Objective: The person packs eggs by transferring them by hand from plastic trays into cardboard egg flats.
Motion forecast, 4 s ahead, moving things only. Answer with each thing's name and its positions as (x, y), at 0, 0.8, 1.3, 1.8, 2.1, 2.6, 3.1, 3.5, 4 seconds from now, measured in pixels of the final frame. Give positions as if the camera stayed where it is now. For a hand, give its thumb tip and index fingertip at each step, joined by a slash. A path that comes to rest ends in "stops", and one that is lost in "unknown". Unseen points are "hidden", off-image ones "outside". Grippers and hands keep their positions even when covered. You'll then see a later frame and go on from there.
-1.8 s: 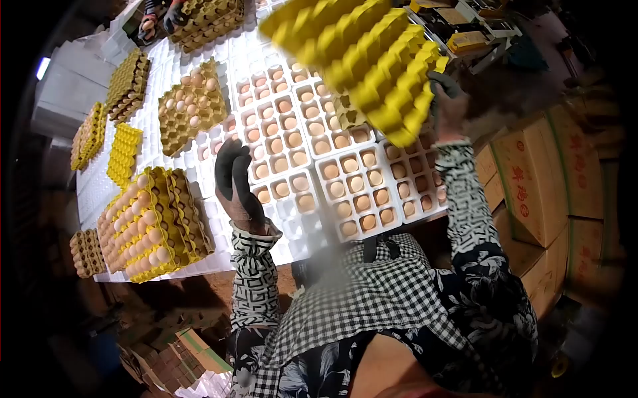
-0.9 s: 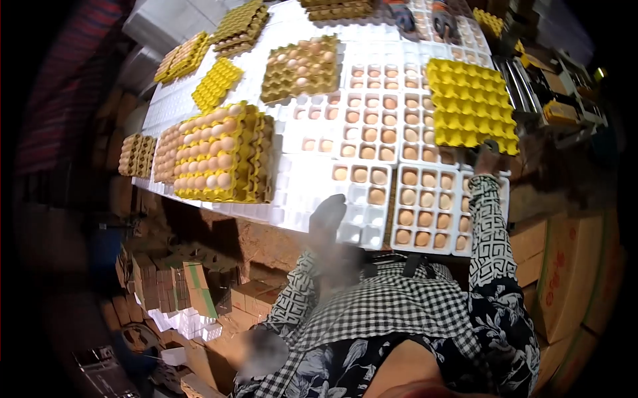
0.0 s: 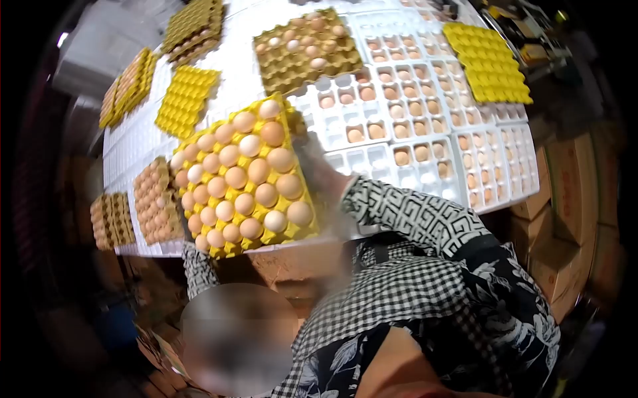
yellow plastic egg tray: (239, 179) (510, 163) (509, 151) stops
handful of eggs: hidden hidden hidden (486, 137) (474, 127) (476, 103) (490, 131) (360, 151) (328, 118)
handful of eggs: hidden hidden hidden (547, 112) (523, 110) (493, 98) (544, 115) (448, 124) (374, 115)
left hand: (186, 194)/(192, 188) (483, 164)/(486, 159) (494, 135)/(476, 121) (491, 137)/(480, 126) (473, 128)/(465, 118) (484, 103)/(475, 91) (494, 134)/(492, 120) (371, 157)/(353, 144) (342, 125)/(327, 107)
right hand: (286, 142)/(275, 147) (548, 153)/(536, 146) (541, 139)/(540, 124) (542, 112)/(538, 95) (523, 114)/(520, 101) (496, 114)/(496, 100) (560, 121)/(542, 109) (460, 120)/(446, 123) (366, 113)/(370, 97)

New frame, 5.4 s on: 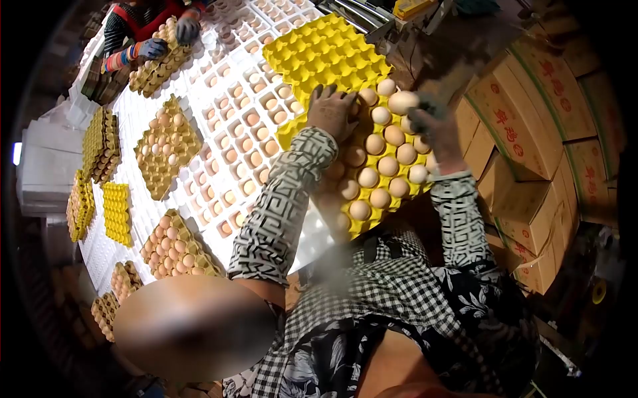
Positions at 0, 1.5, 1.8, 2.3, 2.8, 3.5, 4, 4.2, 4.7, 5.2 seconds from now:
handful of eggs: (349, 109) (255, 248) (255, 234) (279, 246) hidden hidden hidden hidden hidden hidden
handful of eggs: (406, 106) (289, 251) (277, 223) (278, 247) hidden hidden hidden hidden hidden hidden
handful of eggs: hidden hidden hidden hidden (334, 172) (284, 180) (253, 234) (261, 273) (235, 266) hidden
handful of eggs: hidden hidden hidden hidden (403, 118) (390, 155) (325, 282) (309, 249) (252, 249) hidden
left hand: (356, 114)/(352, 95) (266, 255)/(249, 247) (270, 244)/(257, 230) (302, 265)/(299, 251) (338, 180)/(339, 157) (299, 187)/(292, 161) (261, 240)/(250, 222) (269, 282)/(255, 268) (237, 266)/(226, 256) (335, 214)/(328, 189)
right hand: (412, 101)/(406, 103) (290, 261)/(286, 240) (283, 235)/(275, 217) (285, 254)/(274, 243) (403, 133)/(393, 104) (403, 168)/(389, 155) (334, 294)/(317, 273) (313, 263)/(308, 243) (254, 262)/(241, 253) (382, 138)/(391, 120)

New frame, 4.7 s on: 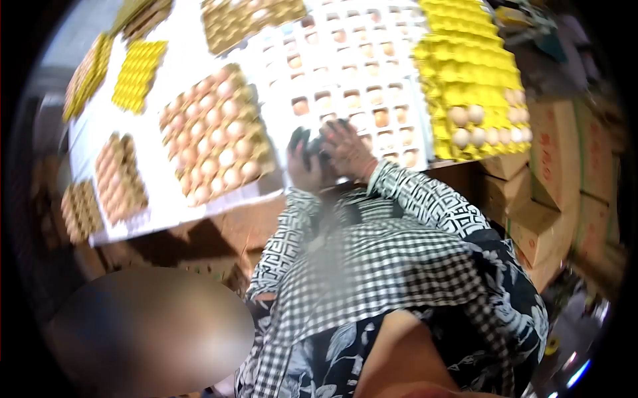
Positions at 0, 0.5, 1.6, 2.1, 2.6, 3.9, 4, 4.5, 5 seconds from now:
handful of eggs: hidden (482, 115) (461, 115) (460, 102) (283, 126) (270, 192) (266, 195) hidden hidden
handful of eggs: hidden (510, 95) (521, 108) (554, 111) (301, 109) (290, 155) (292, 155) (408, 152) (497, 126)
left hand: (311, 153)/(305, 133) (477, 127)/(482, 101) (464, 127)/(462, 105) (461, 106)/(448, 92) (288, 139)/(292, 128) (284, 191)/(257, 185) (284, 194)/(258, 187) (299, 185)/(281, 180) (388, 158)/(368, 137)
right hand: (328, 156)/(318, 139) (504, 93)/(512, 85) (522, 122)/(521, 105) (541, 111)/(530, 82) (303, 127)/(299, 116) (290, 166)/(282, 152) (292, 166)/(289, 155) (398, 155)/(391, 135) (499, 143)/(498, 114)

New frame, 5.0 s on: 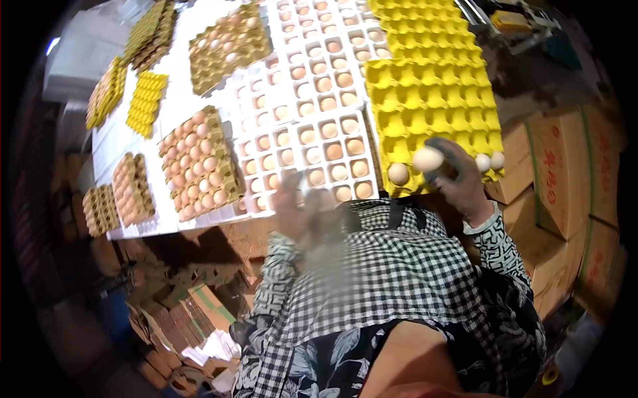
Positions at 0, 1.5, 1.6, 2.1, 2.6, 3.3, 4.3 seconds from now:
yellow plastic egg tray: (437, 119) (437, 119) (437, 119) (437, 119) (438, 125) (351, 132) (279, 129)
cardboard flat full of eggs: (199, 164) (169, 177) (165, 179) (171, 179) (164, 179) stops
left hand: (316, 194)/(301, 174) (147, 205)/(149, 198) (142, 204)/(146, 198) (138, 197)/(134, 201) (394, 137)/(392, 132) (278, 163)/(292, 152) (284, 184)/(283, 155)
right hand: (430, 179)/(429, 145) (170, 188)/(190, 173) (169, 192)/(185, 174) (214, 170)/(224, 158) (515, 115)/(510, 114) (450, 104)/(443, 97) (357, 164)/(350, 123)

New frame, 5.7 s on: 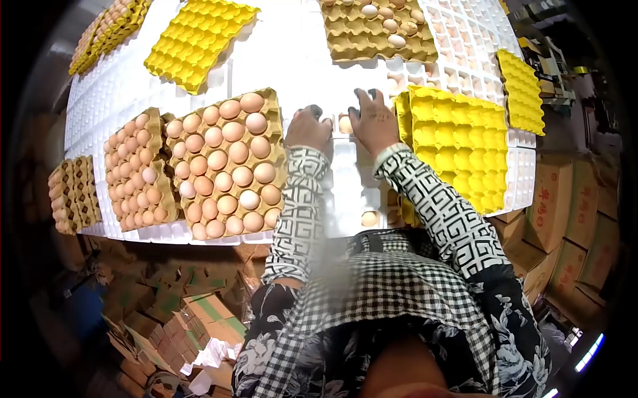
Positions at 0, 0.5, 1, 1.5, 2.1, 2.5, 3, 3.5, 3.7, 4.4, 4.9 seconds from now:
yellow plastic egg tray: (459, 149) (459, 149) (479, 151) (515, 89) (526, 93) stops
yellow plastic egg tray: (403, 139) (403, 139) (430, 147) (449, 153) (447, 158) (463, 172) stops
handful of eggs: (317, 117) (324, 95) hidden hidden hidden hidden hidden hidden hidden hidden hidden
handful of eggs: (349, 123) (370, 113) hidden hidden hidden hidden hidden hidden hidden hidden hidden
handful of eggs: hidden hidden hidden hidden hidden hidden (466, 124) (464, 121) (487, 108) (354, 107) (322, 83)
handful of eggs: hidden hidden hidden hidden hidden hidden (504, 126) (492, 125) (520, 137) (475, 119) (378, 80)
left hand: (328, 120)/(317, 113) (339, 101)/(329, 80) (476, 118)/(463, 90) (441, 147)/(423, 120) (450, 145)/(431, 136) (463, 169)/(441, 155) (465, 126)/(471, 119) (465, 125)/(459, 114) (494, 106)/(489, 89) (364, 117)/(347, 101) (336, 83)/(331, 72)
right hand: (351, 112)/(359, 95) (446, 195)/(453, 147) (524, 169)/(524, 150) (522, 117)/(522, 119) (491, 143)/(475, 138) (508, 159)/(492, 157) (505, 128)/(503, 119) (492, 127)/(489, 115) (523, 135)/(513, 123) (482, 129)/(474, 112) (370, 77)/(375, 61)

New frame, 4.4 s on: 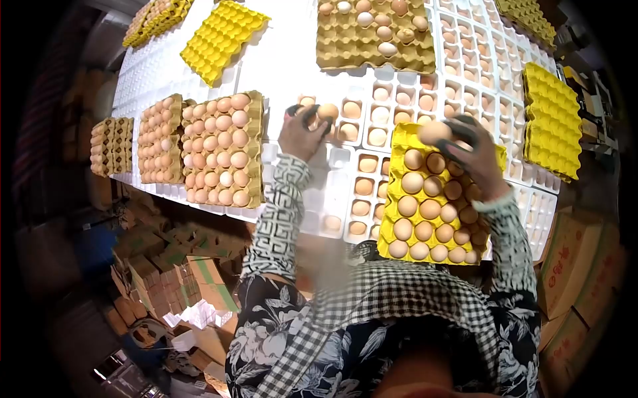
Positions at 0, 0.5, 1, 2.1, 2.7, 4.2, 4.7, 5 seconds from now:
partly filled cardboard egg flat: (376, 30) (376, 30) (376, 30) (383, 33) (487, 64) (481, 70) stops
handful of eggs: (319, 112) (309, 88) (289, 150) hidden hidden hidden hidden hidden
handful of eggs: (439, 133) (351, 87) (317, 151) hidden hidden hidden hidden hidden
handful of eggs: hidden hidden hidden hidden hidden (433, 158) (436, 181) (433, 146)
handful of eggs: hidden hidden hidden hidden hidden (515, 193) (480, 184) (477, 86)
left hand: (327, 122)/(315, 107) (320, 89)/(320, 78) (294, 152)/(289, 140) (326, 48)/(329, 42) (439, 65)/(434, 56) (430, 168)/(434, 151) (428, 179)/(435, 165) (433, 168)/(432, 139)
right hand: (442, 146)/(444, 126) (342, 84)/(352, 69) (310, 172)/(301, 152) (438, 63)/(435, 54) (534, 103)/(537, 93) (517, 204)/(513, 175) (479, 195)/(478, 180) (490, 86)/(475, 81)

